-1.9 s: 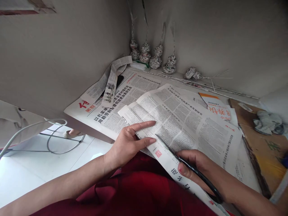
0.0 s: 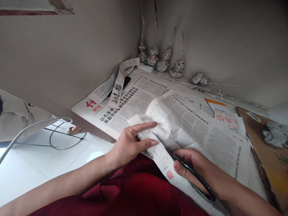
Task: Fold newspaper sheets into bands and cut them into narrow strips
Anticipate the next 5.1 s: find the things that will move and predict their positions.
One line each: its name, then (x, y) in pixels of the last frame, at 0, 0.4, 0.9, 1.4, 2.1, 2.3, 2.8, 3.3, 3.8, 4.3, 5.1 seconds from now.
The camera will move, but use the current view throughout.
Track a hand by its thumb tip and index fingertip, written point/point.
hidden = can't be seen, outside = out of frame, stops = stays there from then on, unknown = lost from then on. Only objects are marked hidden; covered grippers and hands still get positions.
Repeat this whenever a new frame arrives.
black-handled scissors: (181, 161) (179, 157) (176, 157) (172, 153) (170, 150) (170, 150) (169, 150) (171, 149) (166, 145) (161, 143) (159, 145)
newspaper sheet: (193, 129) (193, 128) (194, 128) (193, 128) (192, 126) (192, 126) (191, 126) (192, 125) (189, 126) (187, 124) (186, 124)
newspaper strip with red print: (171, 175) (171, 172) (170, 173) (170, 173) (169, 173) (169, 173) (169, 173) (169, 171) (166, 171) (164, 169) (160, 168)
left hand: (159, 140)/(156, 123) (159, 140)/(156, 123) (151, 133)/(149, 118) (151, 133)/(148, 117) (152, 136)/(149, 117) (152, 136)/(149, 117) (152, 136)/(150, 117) (145, 128)/(144, 115) (143, 129)/(143, 113) (142, 132)/(143, 114) (137, 126)/(140, 116)
right hand: (167, 165)/(179, 172) (164, 163)/(177, 169) (164, 164)/(175, 169) (158, 160)/(169, 166) (156, 157)/(167, 163) (156, 156)/(170, 162) (156, 157)/(170, 161) (155, 155)/(166, 159) (150, 149)/(164, 157) (146, 148)/(159, 156) (146, 151)/(160, 155)

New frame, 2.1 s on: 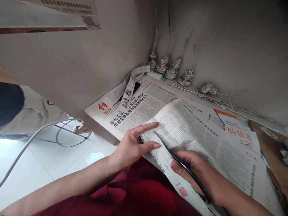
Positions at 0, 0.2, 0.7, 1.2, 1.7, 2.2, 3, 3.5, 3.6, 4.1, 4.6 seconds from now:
black-handled scissors: (179, 161) (179, 161) (179, 161) (181, 160) (176, 156) (171, 153) (168, 155) (164, 151) (164, 151) (163, 150) (251, 172)
newspaper sheet: (205, 139) (205, 139) (204, 139) (206, 139) (205, 139) (203, 137) (201, 137) (200, 136) (200, 136) (202, 141) (197, 152)
newspaper strip with red print: (180, 187) (180, 186) (180, 187) (180, 185) (178, 184) (174, 181) (170, 180) (168, 176) (167, 175) (168, 176) (172, 180)
left hand: (163, 145)/(159, 125) (163, 145)/(159, 124) (163, 145)/(159, 125) (156, 136)/(154, 123) (154, 137)/(153, 120) (153, 140)/(153, 121) (147, 133)/(150, 122) (148, 137)/(152, 124) (148, 136)/(152, 124) (148, 137)/(152, 122) (151, 132)/(153, 120)
right hand: (165, 167)/(175, 174) (165, 166)/(179, 174) (165, 167)/(178, 173) (164, 165)/(174, 171) (161, 158)/(173, 168) (156, 157)/(168, 166) (155, 159)/(168, 166) (151, 156)/(164, 162) (151, 157)/(164, 162) (150, 155)/(165, 159) (233, 169)/(249, 188)

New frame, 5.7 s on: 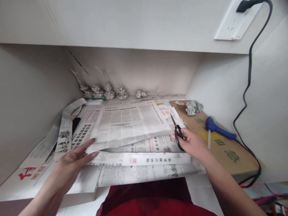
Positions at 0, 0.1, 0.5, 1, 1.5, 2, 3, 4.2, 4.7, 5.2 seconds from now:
black-handled scissors: (177, 130) (176, 130) (178, 134) (177, 143) (177, 143) (190, 141) (179, 147) (163, 158) (170, 172) (163, 180)
newspaper sheet: (130, 123) (134, 121) (134, 120) (133, 122) (138, 122) stops
newspaper strip with red print: (140, 160) (141, 158) (135, 155) (136, 153) (138, 157) (145, 156) (145, 157) (132, 137) (124, 117) (132, 126)
left hand: (97, 148)/(95, 138) (102, 143)/(97, 133) (95, 149)/(91, 140) (96, 145)/(93, 137) (110, 155)/(106, 150) (125, 158)/(122, 158) (119, 157)/(118, 156) (142, 140)/(144, 139) (138, 121)/(136, 124) (139, 125)/(137, 129)
right hand: (173, 135)/(177, 138) (173, 136)/(177, 138) (175, 141)/(178, 142) (173, 149)/(175, 145) (172, 148)/(174, 146) (180, 143)/(182, 142) (176, 157)/(180, 155) (156, 163)/(156, 169) (173, 176)/(164, 191) (165, 186)/(158, 198)

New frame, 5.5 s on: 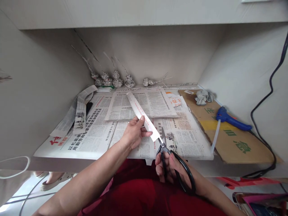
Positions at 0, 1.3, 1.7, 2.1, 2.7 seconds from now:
black-handled scissors: (166, 151) (168, 150) (168, 151) (168, 151) (170, 155)
newspaper strip with red print: (142, 116) (143, 118) (143, 117) (145, 120) (145, 123)
left hand: (146, 116)/(146, 118) (156, 129)/(151, 123) (151, 125)/(152, 126) (154, 128)/(156, 130) (156, 134)/(158, 132)
right hand: (167, 153)/(157, 164) (176, 146)/(168, 167) (174, 146)/(166, 169) (172, 147)/(164, 169) (174, 152)/(170, 172)

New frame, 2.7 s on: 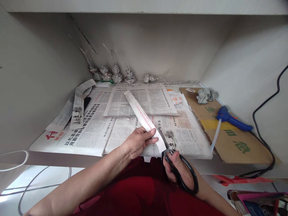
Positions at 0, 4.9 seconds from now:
newspaper strip with red print: (145, 120) (161, 144)
left hand: (155, 131)/(158, 130) (163, 137)/(162, 139)

